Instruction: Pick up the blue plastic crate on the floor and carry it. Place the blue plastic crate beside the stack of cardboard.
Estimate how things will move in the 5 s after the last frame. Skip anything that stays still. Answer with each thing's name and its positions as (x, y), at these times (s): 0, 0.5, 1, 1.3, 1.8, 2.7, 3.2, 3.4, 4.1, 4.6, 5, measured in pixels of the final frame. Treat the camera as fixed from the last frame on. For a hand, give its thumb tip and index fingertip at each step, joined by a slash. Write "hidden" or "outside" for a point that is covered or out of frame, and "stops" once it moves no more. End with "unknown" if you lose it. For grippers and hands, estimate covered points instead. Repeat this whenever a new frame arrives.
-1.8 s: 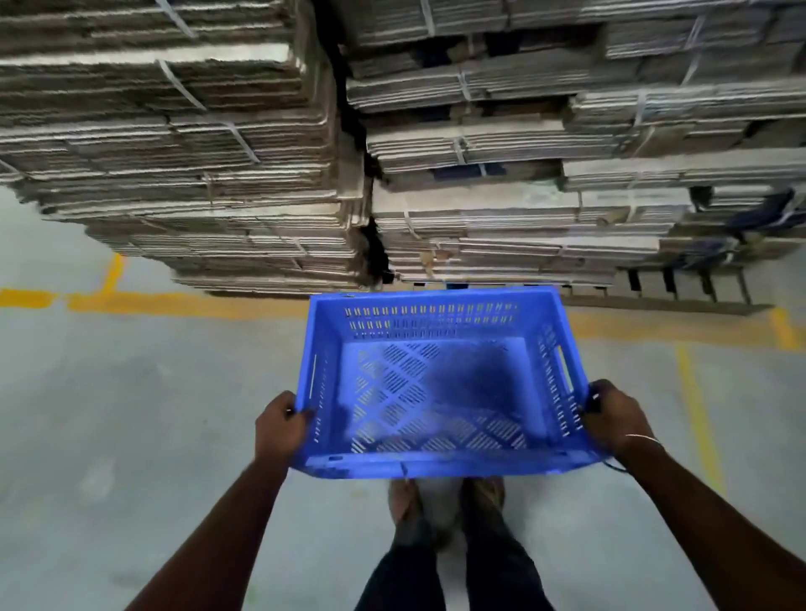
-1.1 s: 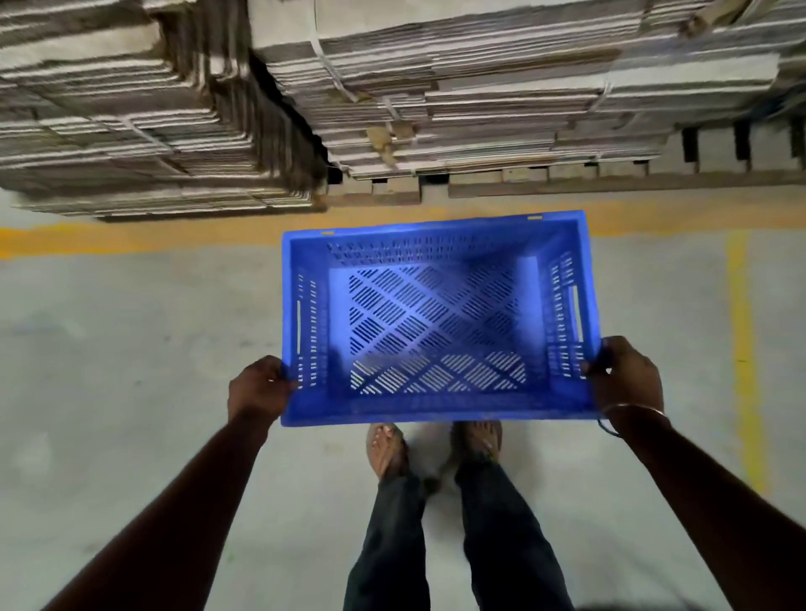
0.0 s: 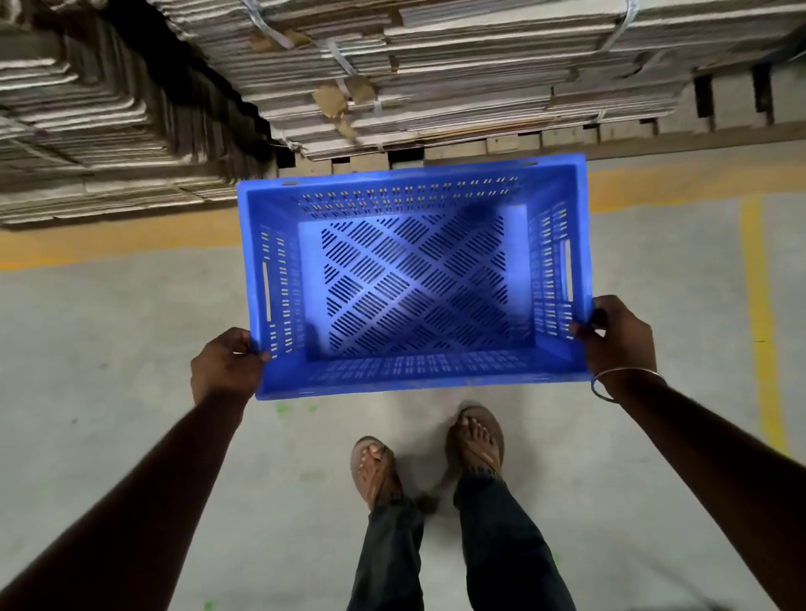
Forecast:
blue plastic crate: (418, 277) (422, 278) (424, 276) (426, 280) (426, 284) (429, 281) (423, 289) (426, 287) (425, 294) (420, 320) (420, 320)
left hand: (264, 353)/(257, 352) (274, 348)/(265, 348) (287, 355)/(270, 341) (295, 361)/(273, 339) (308, 380)/(265, 327) (297, 368)/(260, 315) (296, 370)/(259, 317) (298, 385)/(264, 331) (315, 393)/(287, 352) outside outside
right hand: (576, 327)/(587, 315) (579, 330)/(588, 319) (581, 332)/(591, 309) (584, 339)/(592, 312) (586, 335)/(596, 306) (581, 341)/(594, 305) (578, 350)/(585, 338) (584, 345)/(589, 330) (567, 374)/(575, 347) (452, 532)/(457, 413) outside

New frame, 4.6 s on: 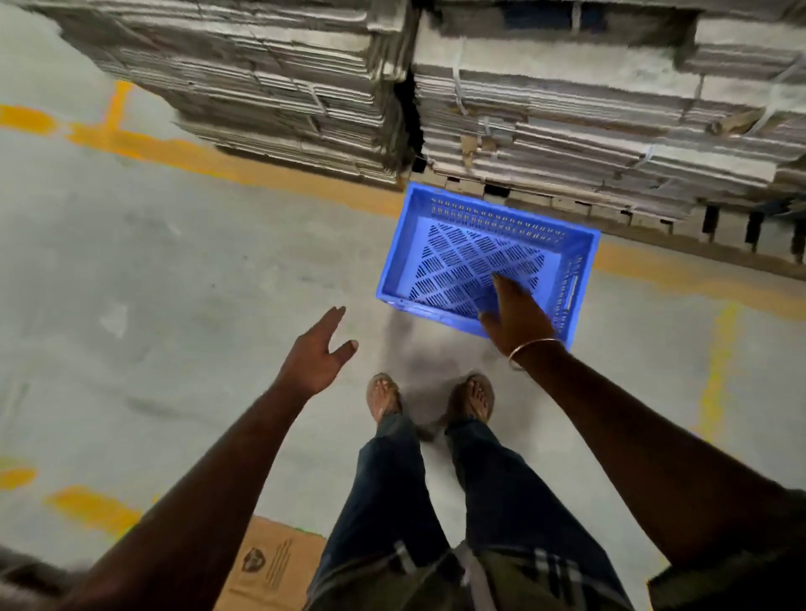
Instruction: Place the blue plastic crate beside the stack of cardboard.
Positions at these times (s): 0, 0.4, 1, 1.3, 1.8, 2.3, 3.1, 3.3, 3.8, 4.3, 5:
left hand: (353, 345)/(342, 310) (168, 403)/(148, 367) outside outside outside outside outside outside outside outside outside
right hand: (485, 316)/(499, 282) (305, 325)/(322, 280) outside outside outside outside outside outside outside outside outside

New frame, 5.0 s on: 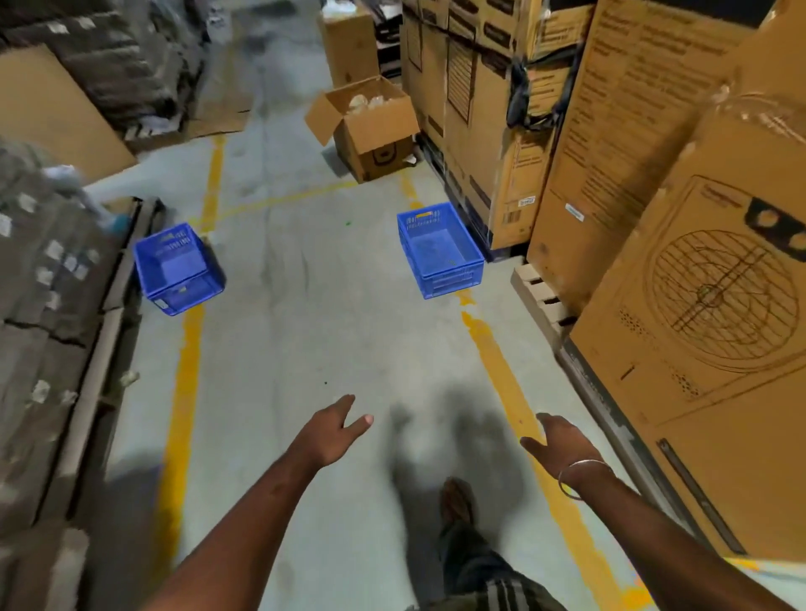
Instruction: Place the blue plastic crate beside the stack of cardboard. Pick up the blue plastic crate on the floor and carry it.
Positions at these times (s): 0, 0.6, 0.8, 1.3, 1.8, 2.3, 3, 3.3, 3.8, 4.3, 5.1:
blue plastic crate: (440, 249) (440, 249) (440, 249) (440, 249) (440, 249) (441, 245) (427, 243) (425, 229) (436, 224) (459, 270) (510, 484)
left hand: (370, 417)/(351, 397) (336, 253)/(330, 247) (335, 213)/(334, 209) (386, 175)/(390, 172) (404, 189)/(408, 189) (408, 219)/(404, 214) (405, 199)/(406, 199) (405, 175)/(406, 180) (430, 151)/(431, 151) (470, 172)/(476, 175) (616, 362)/(625, 363)
right hand: (524, 440)/(541, 416) (441, 269)/(463, 257) (425, 244)/(451, 240) (420, 221)/(443, 225) (415, 226)/(432, 235) (421, 265)/(439, 270) (438, 256)/(449, 261) (411, 238)/(424, 255) (368, 227)/(380, 242) (352, 276)/(364, 294) (340, 442)/(336, 491)

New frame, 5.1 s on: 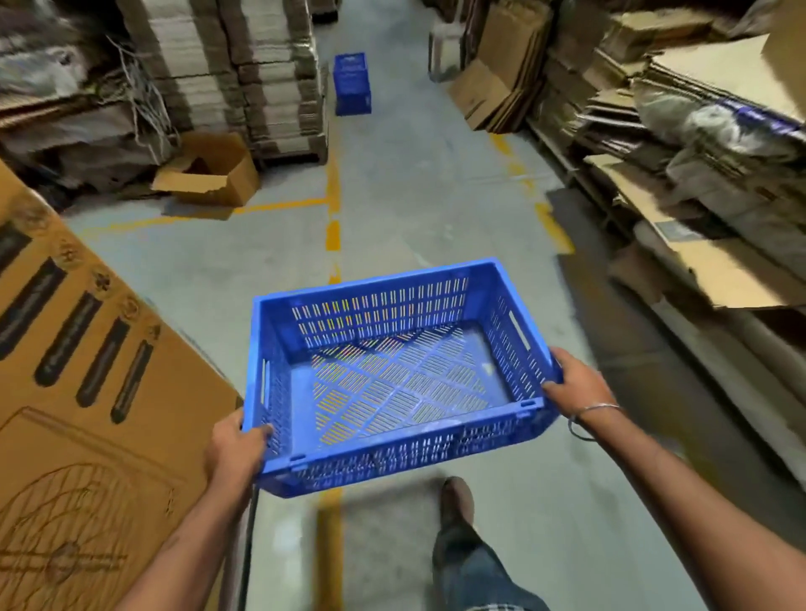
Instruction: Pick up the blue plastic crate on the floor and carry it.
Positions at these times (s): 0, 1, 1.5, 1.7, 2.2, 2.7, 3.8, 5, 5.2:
blue plastic crate: (401, 375) (414, 146) (435, 90) (439, 74) (430, 47) (430, 25) outside (357, 9) (353, 17)
left hand: (269, 432)/(262, 429) (343, 159)/(340, 157) (378, 96)/(376, 95) (386, 77)/(383, 78) (386, 50)/(384, 52) (395, 25)/(392, 27) (378, 2)/(376, 4) (347, 11)/(348, 13) (351, 19)/(352, 22)
right hand: (546, 387)/(541, 355) (493, 149)/(494, 138) (499, 96)/(499, 90) (499, 76)/(499, 71) (480, 46)/(480, 42) (475, 27)/(472, 22) outside outside (369, 2)/(365, 3)

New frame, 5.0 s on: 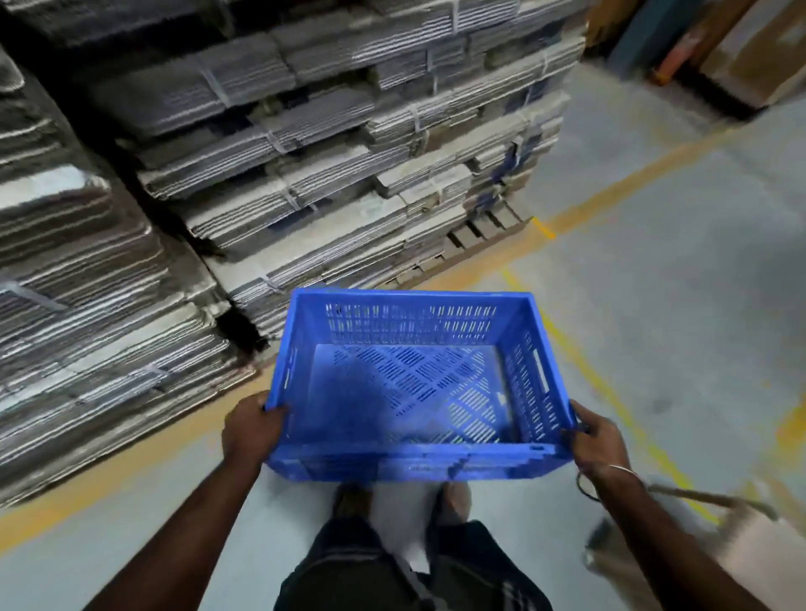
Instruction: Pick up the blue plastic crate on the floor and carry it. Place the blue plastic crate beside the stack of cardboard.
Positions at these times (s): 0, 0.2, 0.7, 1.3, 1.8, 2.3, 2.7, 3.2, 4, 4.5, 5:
blue plastic crate: (418, 384) (410, 370) (404, 375) (380, 355) (374, 358) (376, 362) (373, 362) (375, 359) (375, 358) (385, 358) (385, 358)
left hand: (288, 405)/(282, 415) (304, 424)/(300, 426) (352, 453)/(348, 444) (334, 431)/(330, 426) (329, 431)/(324, 429) (319, 426)/(320, 442) (313, 434)/(316, 447) (316, 435)/(319, 446) (327, 433)/(320, 441) (406, 371)/(394, 360) (431, 298)/(397, 287)
right hand: (564, 440)/(565, 407) (544, 376)/(540, 352) (526, 351)/(517, 332) (492, 342)/(485, 319) (486, 346)/(477, 323) (485, 348)/(479, 329) (482, 341)/(478, 332) (482, 339)/(479, 328) (485, 344)/(483, 333) (505, 313)/(497, 306) (523, 255)/(512, 236)

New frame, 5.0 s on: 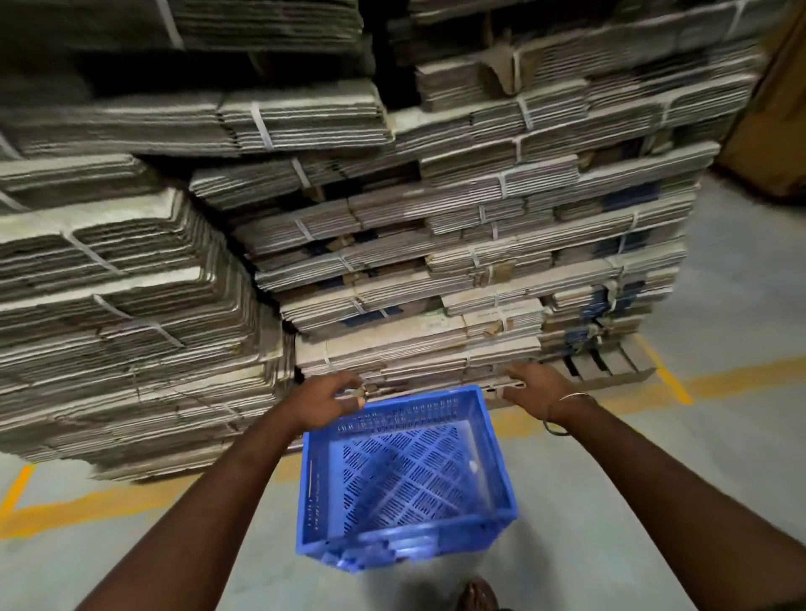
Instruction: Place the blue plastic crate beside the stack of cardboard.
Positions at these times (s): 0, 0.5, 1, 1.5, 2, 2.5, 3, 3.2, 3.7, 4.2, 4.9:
left hand: (367, 403)/(361, 388) (417, 389)/(421, 355) (771, 496)/(740, 439) outside outside outside unknown
right hand: (501, 394)/(503, 373) (595, 416)/(602, 384) outside outside unknown

